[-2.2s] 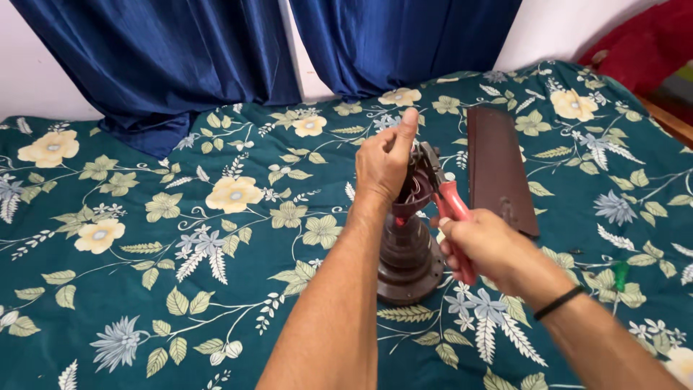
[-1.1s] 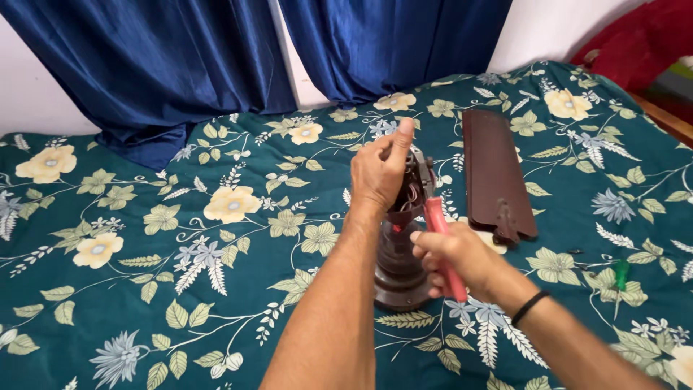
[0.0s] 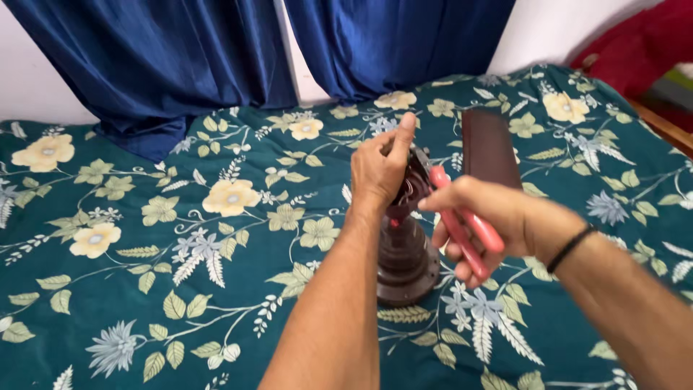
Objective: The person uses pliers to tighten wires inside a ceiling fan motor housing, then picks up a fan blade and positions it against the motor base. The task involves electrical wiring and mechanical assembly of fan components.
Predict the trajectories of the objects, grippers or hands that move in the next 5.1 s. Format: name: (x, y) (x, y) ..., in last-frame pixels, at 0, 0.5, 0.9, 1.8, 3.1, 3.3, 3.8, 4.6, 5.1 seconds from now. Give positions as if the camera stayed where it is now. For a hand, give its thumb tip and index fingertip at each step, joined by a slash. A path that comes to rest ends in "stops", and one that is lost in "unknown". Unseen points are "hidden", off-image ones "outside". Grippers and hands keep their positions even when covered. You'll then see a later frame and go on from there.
red-handled pliers: (449, 210) (440, 209) (458, 200) (437, 211) (430, 208) stops
left hand: (412, 117)/(407, 131) (414, 118)/(407, 130) (412, 116)/(406, 129) (410, 115)/(407, 126) (365, 116)/(359, 121) (367, 117)/(360, 121) (379, 120)/(360, 123) (384, 121)/(366, 121) (386, 121)/(368, 121)
right hand: (427, 203)/(446, 236) (417, 226)/(425, 253) (427, 193)/(446, 248) (416, 229)/(419, 251) (412, 227)/(416, 246) (413, 229)/(415, 247) (412, 222)/(416, 251) stops

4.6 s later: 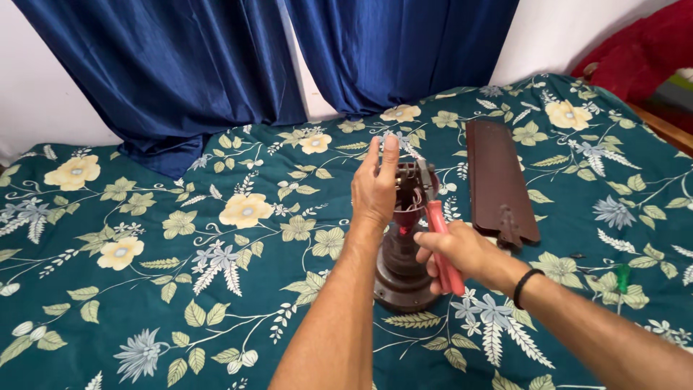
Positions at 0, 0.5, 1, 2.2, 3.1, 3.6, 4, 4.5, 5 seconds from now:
red-handled pliers: (436, 220) (436, 219) (451, 206) (442, 221) (439, 222) (439, 223) (455, 208) (440, 219) (446, 214)
left hand: (390, 140)/(373, 139) (392, 139)/(375, 139) (400, 142)/(381, 140) (376, 130)/(388, 140) (354, 106)/(367, 158) (368, 112)/(370, 160) (396, 140)/(395, 153) (390, 139)/(395, 159) (382, 138)/(398, 162)
right hand: (419, 237)/(425, 261) (419, 235)/(423, 263) (427, 198)/(437, 251) (420, 218)/(425, 262) (418, 226)/(426, 264) (417, 227)/(425, 264) (429, 196)/(436, 225) (423, 234)/(432, 243) (422, 212)/(427, 238)

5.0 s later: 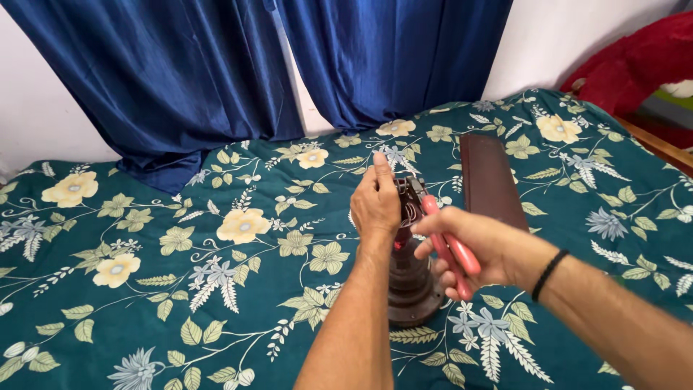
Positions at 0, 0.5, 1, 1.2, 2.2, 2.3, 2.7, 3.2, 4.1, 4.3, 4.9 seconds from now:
red-handled pliers: (441, 229) (426, 247) (426, 254) (425, 255) (427, 253) (427, 253) (428, 252) (427, 246) (431, 250) (436, 250) (436, 236)
left hand: (377, 154)/(392, 176) (391, 162)/(397, 190) (390, 171)/(397, 188) (390, 170)/(396, 188) (391, 170)/(397, 190) (391, 169)/(397, 190) (391, 168)/(397, 190) (388, 174)/(391, 182) (388, 175)/(393, 182) (391, 174)/(396, 179) (392, 169)/(394, 176)
right hand: (417, 227)/(422, 252) (409, 260)/(420, 269) (404, 267)/(412, 275) (404, 268)/(414, 275) (405, 267)/(414, 275) (405, 267)/(414, 275) (406, 266)/(405, 271) (406, 262)/(411, 265) (408, 268)/(415, 270) (414, 267)/(418, 272) (420, 257)/(419, 262)

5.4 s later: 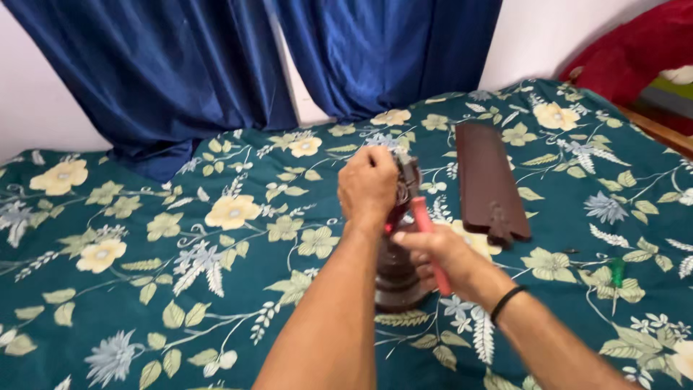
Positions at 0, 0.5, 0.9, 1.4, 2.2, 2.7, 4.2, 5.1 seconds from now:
red-handled pliers: (422, 219) (419, 216) (419, 218) (426, 214) (421, 206) (437, 208) (432, 222) (434, 207)
left hand: (375, 146)/(380, 155) (372, 145)/(380, 154) (371, 145)/(381, 154) (367, 144)/(375, 152) (374, 142)/(381, 154) (344, 112)/(378, 149) (375, 117)/(388, 139) (370, 118)/(379, 129)
right hand: (396, 235)/(410, 240) (395, 235)/(407, 239) (395, 235)/(397, 238) (399, 212)/(397, 236) (408, 228)/(413, 238) (421, 232)/(433, 239) (410, 237)/(417, 244) (406, 207)/(419, 227)

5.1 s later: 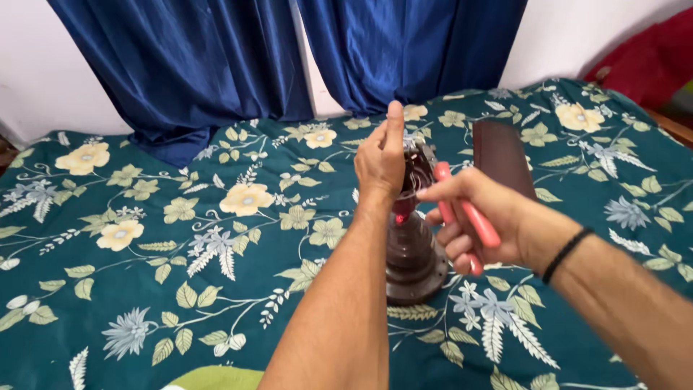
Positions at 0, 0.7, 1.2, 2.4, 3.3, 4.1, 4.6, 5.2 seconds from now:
red-handled pliers: (452, 202) (450, 205) (442, 215) (431, 216) (447, 215) (435, 216) (444, 220) (450, 211)
left hand: (391, 110)/(397, 123) (400, 113)/(400, 123) (403, 115)/(397, 128) (407, 122)/(395, 132) (385, 119)/(389, 126) (387, 119)/(373, 125) (389, 121)/(374, 127) (387, 117)/(382, 122)
right hand: (424, 201)/(436, 222) (423, 199)/(437, 223) (417, 215)/(430, 234) (407, 220)/(419, 240) (419, 204)/(422, 242) (410, 225)/(411, 251) (416, 214)/(421, 252) (421, 204)/(430, 242)

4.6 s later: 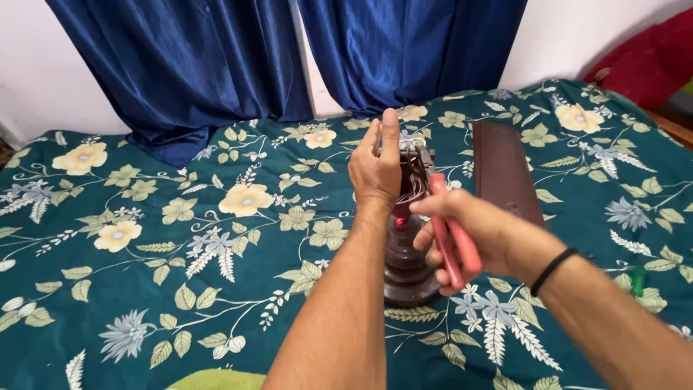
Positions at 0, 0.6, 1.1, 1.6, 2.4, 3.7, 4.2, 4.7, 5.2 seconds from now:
red-handled pliers: (445, 212) (452, 204) (445, 209) (434, 210) (432, 206) (446, 221) (464, 199) (506, 203) (585, 240)
brown ceiling fan motor assembly: (406, 241) (407, 238) (406, 238) (402, 238) (400, 237) (405, 236) (402, 227) stops
left hand: (390, 113)/(375, 119) (388, 109)/(383, 114) (392, 110)/(378, 117) (391, 112)/(383, 117) (393, 109)/(377, 117) (397, 111)/(380, 119) (325, 128)/(378, 107) (361, 146)/(443, 110) (486, 177)/(539, 170)
right hand: (418, 207)/(422, 245) (422, 196)/(431, 235) (415, 207)/(420, 238) (409, 216)/(409, 242) (406, 218)/(413, 242) (441, 244)/(432, 238) (462, 168)/(426, 172) (532, 154)/(466, 157) (611, 207)/(553, 206)

